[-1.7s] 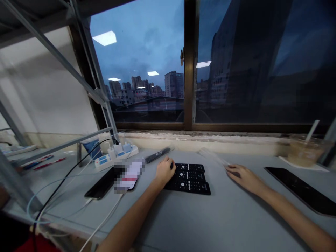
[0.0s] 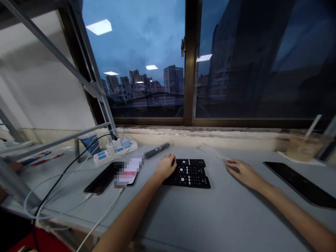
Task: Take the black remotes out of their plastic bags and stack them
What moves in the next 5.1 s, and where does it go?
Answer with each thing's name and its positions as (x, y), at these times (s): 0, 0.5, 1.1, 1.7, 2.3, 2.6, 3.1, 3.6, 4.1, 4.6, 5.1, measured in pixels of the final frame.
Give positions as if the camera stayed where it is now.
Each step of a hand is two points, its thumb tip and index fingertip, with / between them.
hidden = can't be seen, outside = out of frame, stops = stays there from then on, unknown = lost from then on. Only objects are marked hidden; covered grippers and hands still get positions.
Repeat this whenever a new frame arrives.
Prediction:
black remote: (156, 150) (156, 150) (156, 150) (160, 149) (160, 149) (161, 151) (161, 153) (176, 153) (187, 160) (191, 162) (195, 164)
clear plastic bag: (160, 149) (160, 149) (160, 149) (163, 148) (162, 148) (164, 149) (165, 151) (179, 151) (191, 160) (195, 162) (197, 164)
left hand: (175, 162)/(176, 162) (175, 162)/(175, 162) (175, 162)/(174, 161) (159, 153)/(158, 151) (158, 158)/(155, 152) (155, 159)/(156, 153) (157, 158)/(157, 150) (169, 158)/(168, 154) (184, 165)/(178, 157) (191, 169)/(183, 157) (196, 171)/(189, 159)
right hand: (227, 167)/(223, 165) (227, 168)/(223, 164) (231, 166)/(225, 162) (226, 164)/(220, 163) (223, 167)/(216, 166) (222, 167)/(215, 166) (221, 168)/(213, 167) (218, 164)/(212, 160) (218, 162)/(212, 158) (216, 166)/(211, 169) (217, 164)/(209, 169)

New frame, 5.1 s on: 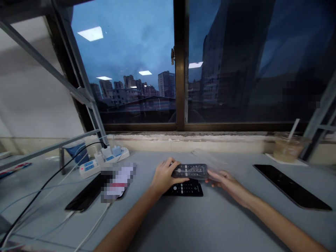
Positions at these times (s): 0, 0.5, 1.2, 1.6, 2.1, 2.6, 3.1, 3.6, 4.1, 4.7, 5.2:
black remote: (187, 172) (194, 160) (187, 197) (182, 196) (182, 201) (182, 201) (183, 201) stops
clear plastic bag: (189, 172) (183, 160) (175, 147) (167, 152) (168, 153) (170, 157) (168, 155) (183, 161) (200, 173) (208, 164) (222, 165)
black remote: (180, 190) (180, 190) (180, 190) (180, 190) (180, 190) (180, 190) (180, 190) (180, 190) (180, 190) (180, 190) (188, 188)
left hand: (188, 179)/(181, 166) (173, 165)/(166, 158) (164, 157)/(164, 165) (158, 162)/(157, 165) (159, 164)/(158, 166) (162, 166)/(160, 170) (161, 163)/(160, 169) (175, 164)/(176, 165) (185, 173)/(185, 168) (198, 190)/(191, 162) (195, 235)/(190, 177)
right hand: (208, 171)/(202, 176) (218, 160)/(212, 162) (206, 175)/(201, 168) (199, 187)/(198, 185) (199, 199)/(201, 196) (200, 195)/(204, 190) (203, 188)/(199, 168) (207, 177)/(202, 167) (210, 170)/(207, 162) (220, 161)/(218, 158) (232, 161)/(233, 155)

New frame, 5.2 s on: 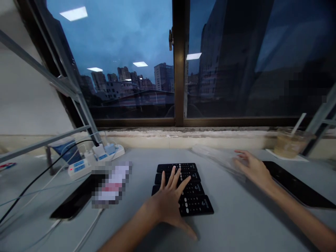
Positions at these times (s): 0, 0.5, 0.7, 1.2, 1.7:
black remote: (186, 206) (183, 198) (180, 191) (183, 189) (177, 176)
clear plastic bag: (223, 162) (219, 160) (221, 149) (218, 155) (219, 146)
black remote: (189, 190) (184, 186) (182, 181) (182, 180) (175, 169)
black remote: (186, 177) (184, 174) (184, 170) (182, 169) (177, 161)
black remote: (177, 168) (174, 166) (173, 164) (173, 163) (169, 156)
left hand: (197, 244)/(190, 177) (194, 219)/(186, 171) (190, 205)/(183, 168) (196, 197)/(185, 170) (185, 181)/(179, 161)
right hand: (234, 158)/(235, 152) (231, 161)/(230, 160) (235, 157)/(234, 155) (234, 160)/(229, 156) (234, 155)/(230, 153)

